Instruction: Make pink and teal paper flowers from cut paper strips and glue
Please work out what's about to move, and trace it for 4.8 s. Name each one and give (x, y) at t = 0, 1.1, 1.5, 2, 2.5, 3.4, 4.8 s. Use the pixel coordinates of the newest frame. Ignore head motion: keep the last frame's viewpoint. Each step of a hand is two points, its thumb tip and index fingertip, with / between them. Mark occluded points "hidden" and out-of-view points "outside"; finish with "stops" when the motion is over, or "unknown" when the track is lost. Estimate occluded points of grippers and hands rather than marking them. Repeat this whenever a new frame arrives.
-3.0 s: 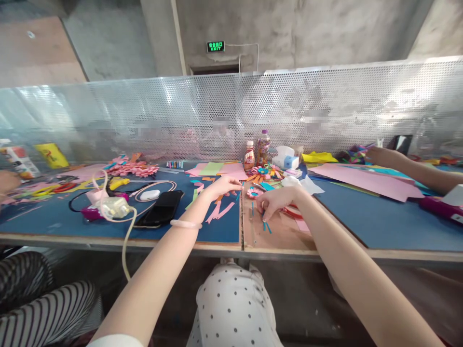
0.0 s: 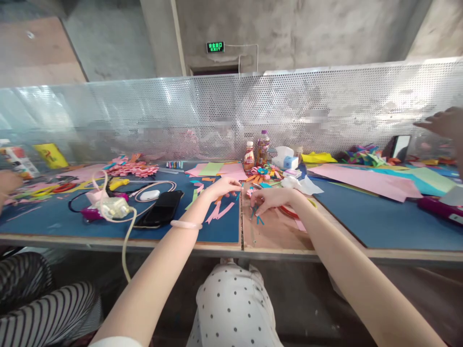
short teal paper strip: (257, 219) (248, 191) (245, 184) (244, 183) (246, 182) (245, 182) (242, 180)
teal paper strip: (260, 220) (260, 220) (260, 220) (260, 220) (260, 220) (260, 220) (251, 213)
right hand: (257, 217)/(253, 209) (248, 192)/(248, 190) (246, 186)/(249, 185) (245, 185)/(247, 182) (248, 181)/(250, 181) (247, 185)/(250, 185) (257, 211)/(256, 211)

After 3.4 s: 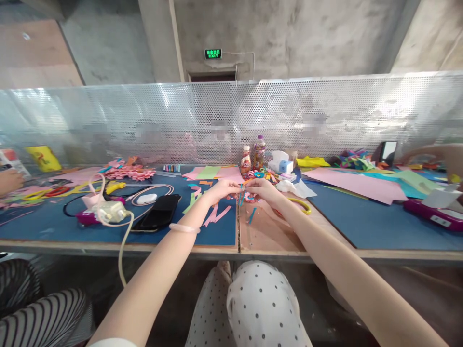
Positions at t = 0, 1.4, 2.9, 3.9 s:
teal paper strip: (252, 216) (247, 216) (239, 189) (237, 188)
right hand: (244, 189)/(246, 189) (253, 214)/(253, 215) (252, 207)/(250, 208) (246, 216)/(244, 216)

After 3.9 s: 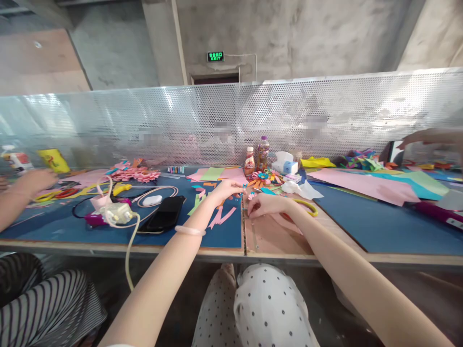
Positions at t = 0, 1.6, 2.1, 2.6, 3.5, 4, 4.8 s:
small white-capped drink bottle: (250, 163) (250, 163) (247, 159) (182, 154) (6, 175) stops
short teal paper strip: (244, 188) (242, 181) (231, 177) (231, 154) (246, 161) (231, 157) (239, 172)
teal paper strip: (245, 190) (243, 182) (232, 180) (233, 160) (246, 166) (231, 158) (239, 173)
pink paper strip: hidden (246, 189) (238, 186) (232, 172) (244, 178) (235, 175) (240, 187)
right hand: (252, 217)/(249, 218) (244, 178)/(242, 179) (245, 166)/(254, 160) (179, 162)/(183, 157) (188, 208)/(169, 207) (226, 193)/(217, 191) (239, 178)/(237, 184)

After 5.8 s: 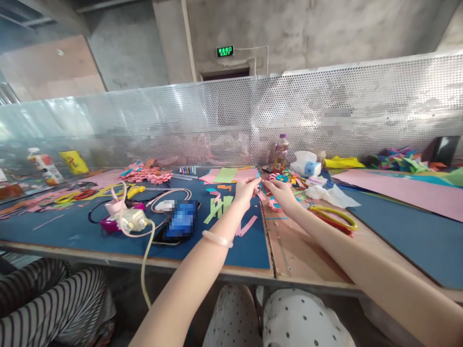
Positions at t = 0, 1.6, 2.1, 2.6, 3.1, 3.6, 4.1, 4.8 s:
short teal paper strip: (259, 180) (256, 181) (256, 180) (257, 179) (269, 190) hidden hidden hidden
teal paper strip: (260, 182) (257, 185) (257, 184) (258, 182) (271, 192) hidden hidden hidden
right hand: (263, 181)/(262, 188) (268, 212)/(268, 211) (267, 209)/(266, 209) (285, 180)/(285, 181) (300, 186)/(303, 187) (272, 185)/(277, 194) (271, 187)/(272, 192) (269, 188)/(268, 192)

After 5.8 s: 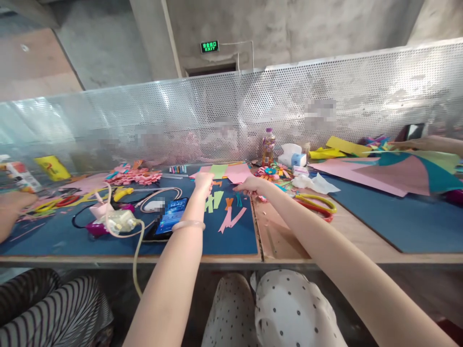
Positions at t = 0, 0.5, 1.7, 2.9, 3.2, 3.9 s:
pink and teal paper flower: (261, 197) hidden (259, 193) (265, 212) stops
left hand: (214, 172)/(212, 174) (206, 171)/(204, 173) (220, 171)/(220, 171) (236, 181)/(237, 184) stops
right hand: (234, 190)/(240, 190) (246, 188)/(241, 185) (260, 188)/(258, 189) (246, 199)/(253, 202) (254, 198)/(258, 199) (259, 193)/(258, 192)

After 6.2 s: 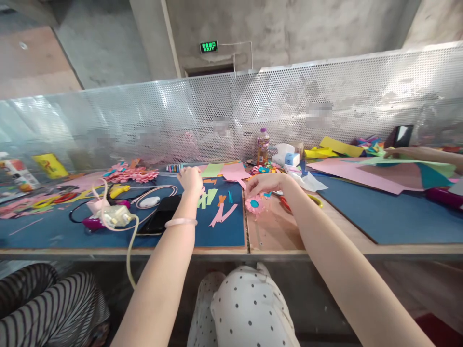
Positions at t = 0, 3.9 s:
pink and teal paper flower: (255, 203) (232, 193)
left hand: (201, 177)/(202, 173) (171, 175)/(160, 171)
right hand: (251, 199)/(249, 198) (238, 192)/(238, 187)

